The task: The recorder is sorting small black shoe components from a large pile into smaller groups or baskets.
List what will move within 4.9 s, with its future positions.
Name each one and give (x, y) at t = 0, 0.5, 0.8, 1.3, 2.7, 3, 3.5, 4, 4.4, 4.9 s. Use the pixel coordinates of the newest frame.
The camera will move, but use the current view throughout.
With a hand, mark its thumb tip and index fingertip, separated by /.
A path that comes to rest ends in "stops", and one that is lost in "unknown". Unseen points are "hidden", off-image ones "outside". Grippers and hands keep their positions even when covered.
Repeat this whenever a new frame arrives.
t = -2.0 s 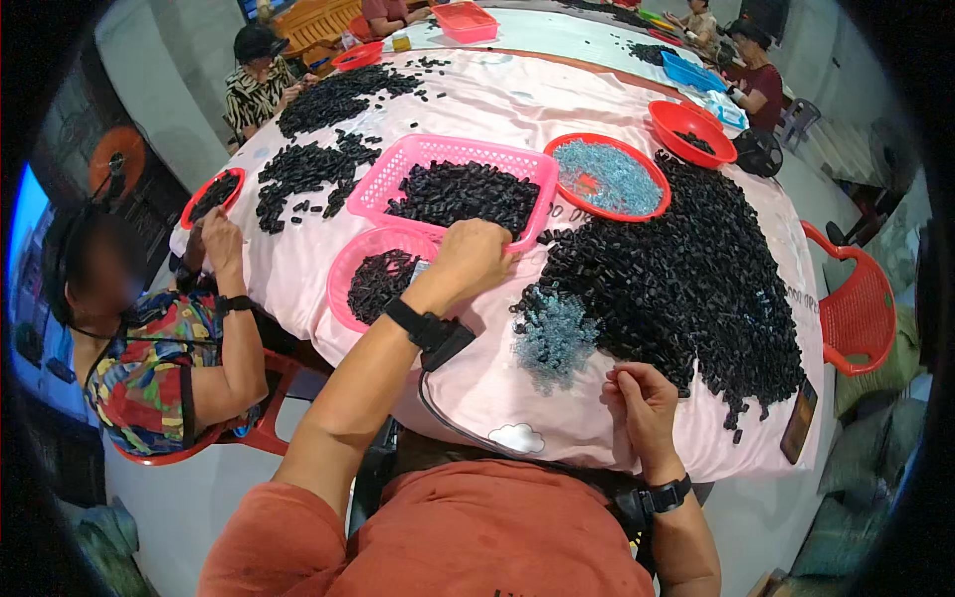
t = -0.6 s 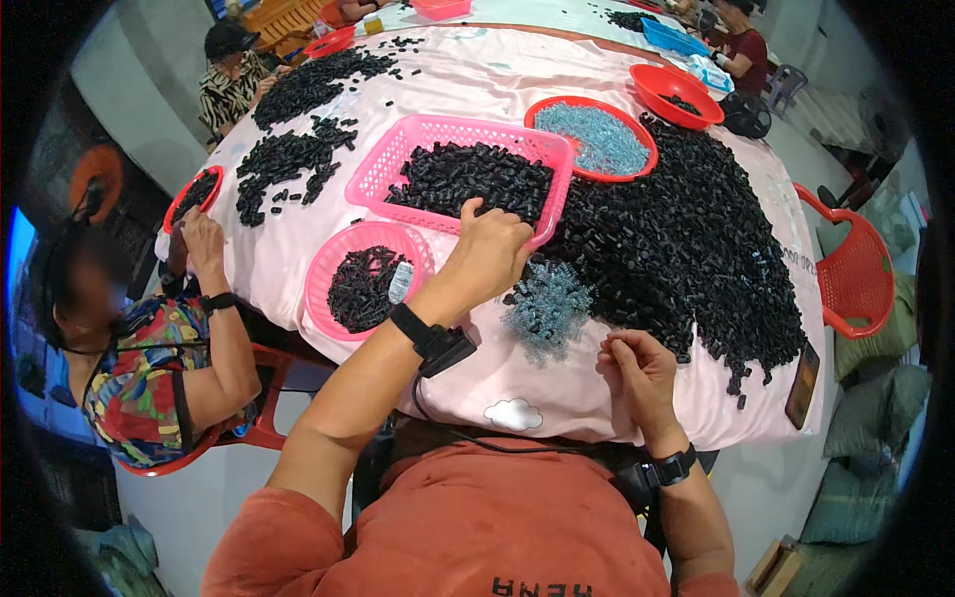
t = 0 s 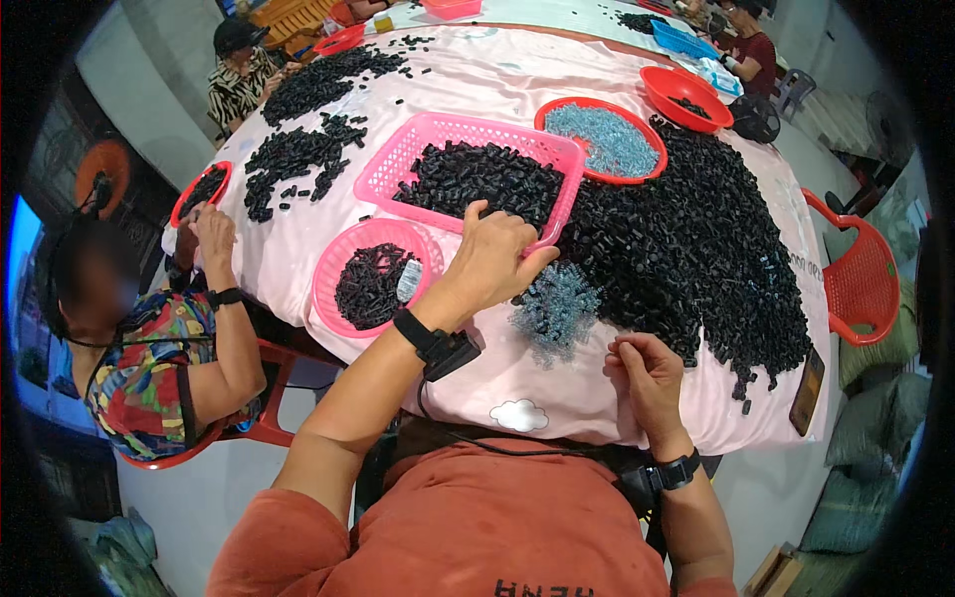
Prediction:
small black plastic shell piece: hidden hidden hidden hidden (627, 317) (631, 317) (636, 318) (636, 323) (634, 324) (658, 322)
left hand: (551, 255)/(527, 253) (538, 284)/(531, 281) (517, 346)/(520, 290) (558, 317)/(567, 273) (582, 295)/(584, 290) (577, 340)/(579, 332) (581, 355)/(578, 349) (591, 321)/(593, 314) (602, 319)/(602, 314) (606, 357)/(614, 355)
right hand: (624, 346)/(616, 341) (622, 345)/(615, 342) (623, 344)/(616, 342) (624, 344)/(617, 339) (627, 326)/(630, 310) (630, 324)/(634, 318) (638, 327)/(635, 319) (643, 326)/(639, 317) (640, 330)/(635, 316) (658, 326)/(662, 315)

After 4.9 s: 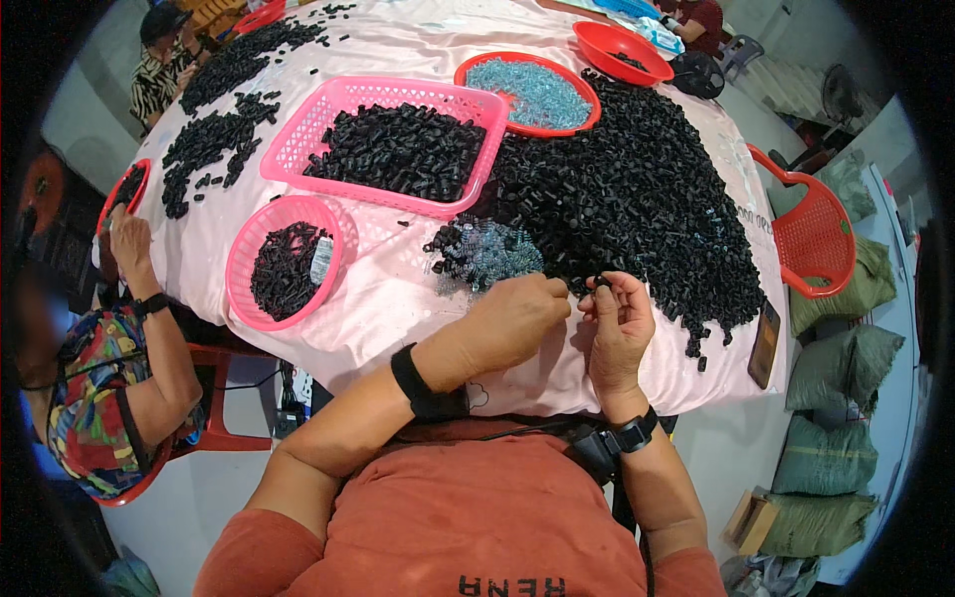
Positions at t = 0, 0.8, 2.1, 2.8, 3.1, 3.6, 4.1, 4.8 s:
small black plastic shell piece: (600, 282) (581, 283) (561, 289) (594, 279) (593, 278) (611, 281) (556, 304) (644, 289)
left hand: (546, 323)/(554, 320) (542, 313)/(550, 303) (555, 279)/(562, 271) (546, 251)/(551, 243) (550, 260)/(556, 252) (552, 251)/(555, 245) (561, 258)/(567, 252) (590, 275)/(604, 264)
right hand: (601, 287)/(604, 275) (586, 290)/(584, 275) (564, 299)/(559, 287) (592, 286)/(590, 273) (593, 286)/(589, 270) (609, 284)/(604, 272) (558, 311)/(553, 300) (651, 290)/(642, 277)

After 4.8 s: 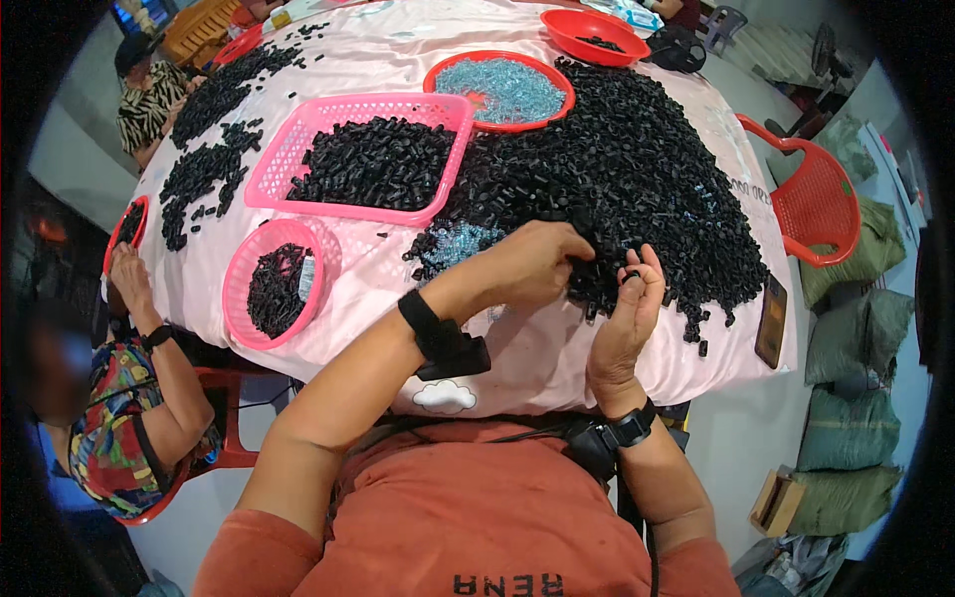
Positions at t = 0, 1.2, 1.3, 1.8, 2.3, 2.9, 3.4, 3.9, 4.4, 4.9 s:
small black plastic shell piece: (631, 276) (588, 271) (587, 271) (564, 276) (559, 279) hidden hidden (560, 282) (560, 287) (552, 280)
left hand: (572, 267)/(587, 254) (550, 282)/(551, 276) (549, 284)/(552, 275) (550, 267)/(558, 257) (549, 273)/(559, 264) (559, 277)/(575, 270) (555, 303)/(576, 262) (554, 300)/(567, 264) (557, 301)/(563, 272) (547, 290)/(552, 261)
right hand: (637, 277)/(628, 264) (587, 278)/(587, 259) (586, 279)/(586, 260) (564, 286)/(562, 270) (556, 290)/(552, 276) (568, 283)/(554, 275) (570, 284)/(558, 280) (566, 284)/(553, 284) (567, 284)/(556, 291) (560, 282)/(547, 291)

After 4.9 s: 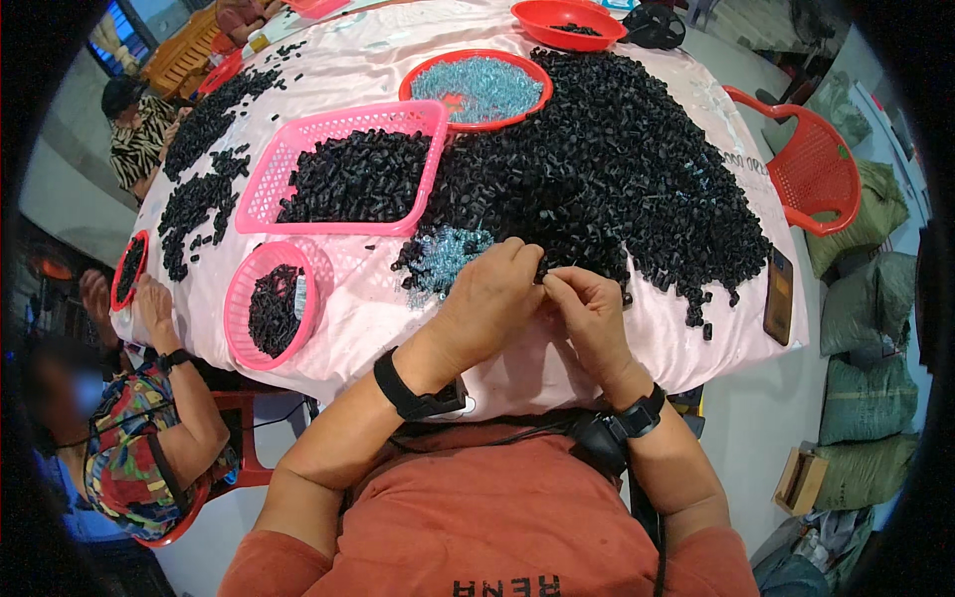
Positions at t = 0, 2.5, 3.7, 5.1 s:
left hand: (536, 287)/(538, 257) (530, 277)/(529, 264) (496, 302)/(495, 293) (504, 305)/(503, 299)
right hand: (548, 278)/(536, 288) (549, 285)/(548, 266) stops

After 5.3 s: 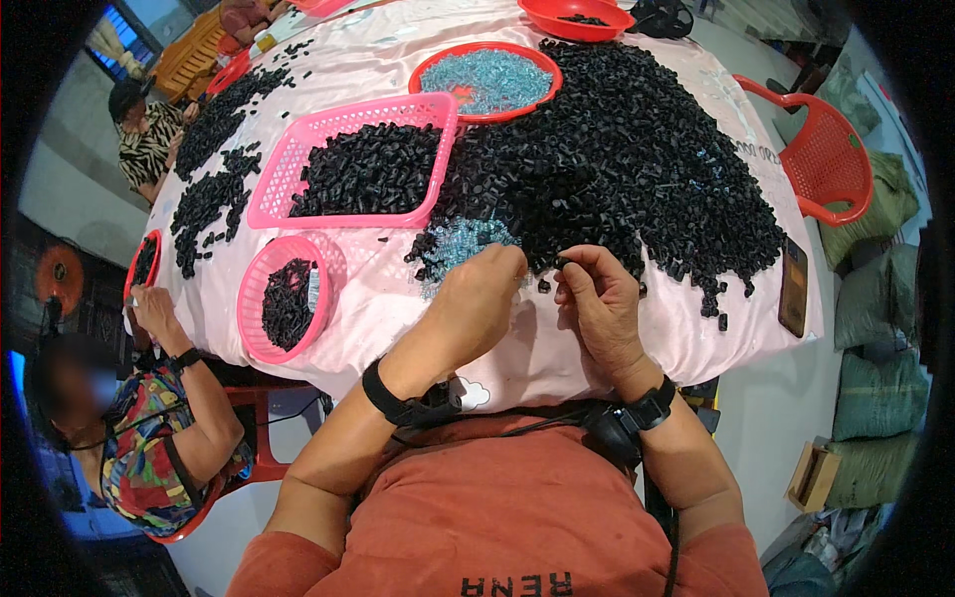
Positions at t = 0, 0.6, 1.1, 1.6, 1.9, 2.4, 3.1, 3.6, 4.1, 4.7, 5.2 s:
tiny bluish metal spring: hidden (522, 278) (539, 276) (538, 275) (537, 275) (536, 275) (537, 270) (538, 275) (541, 272) hidden hidden
left hand: (514, 284)/(515, 274) (508, 274)/(513, 265) (529, 271)/(536, 261) (536, 269)/(540, 262) (540, 269)/(542, 262) (527, 267)/(523, 275) (529, 258)/(526, 266) (528, 263)/(522, 267) (531, 259)/(527, 265) (548, 263)/(535, 265) (552, 251)/(542, 255)
right hand: (566, 265)/(559, 258) (563, 268)/(557, 260) (556, 277)/(541, 270) (545, 281)/(539, 280) (549, 276)/(544, 284) (540, 288)/(540, 289) (552, 279)/(546, 252) (546, 286)/(539, 268) (553, 281)/(548, 269) (551, 279)/(546, 262) (571, 264)/(571, 251)

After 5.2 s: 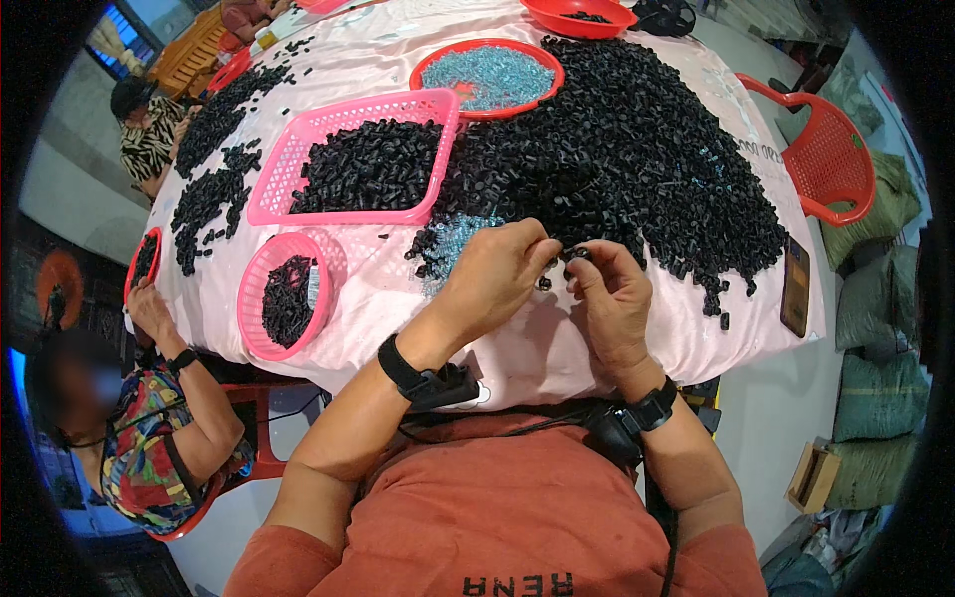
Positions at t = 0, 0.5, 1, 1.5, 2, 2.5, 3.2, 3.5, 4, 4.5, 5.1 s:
small black plastic insert piece: (545, 284) (553, 269) (562, 251) hidden hidden hidden hidden hidden hidden hidden hidden
left hand: (554, 248)/(543, 252) (547, 284)/(546, 276) (548, 258)/(564, 240) (559, 253)/(561, 241) (569, 281)/(582, 244) (562, 279)/(576, 240) (426, 153)/(413, 133) (492, 218)/(497, 211) (545, 277)/(553, 260) (575, 296)/(586, 280) (552, 263)/(557, 250)
right hand: (573, 262)/(573, 248) (586, 251)/(579, 244) (566, 266)/(559, 256) (569, 264)/(558, 256) (577, 259)/(560, 259) (571, 264)/(556, 263) (614, 244)/(588, 234) (630, 243)/(609, 227) (640, 243)/(622, 217) (659, 251)/(641, 217) (591, 256)/(595, 238)

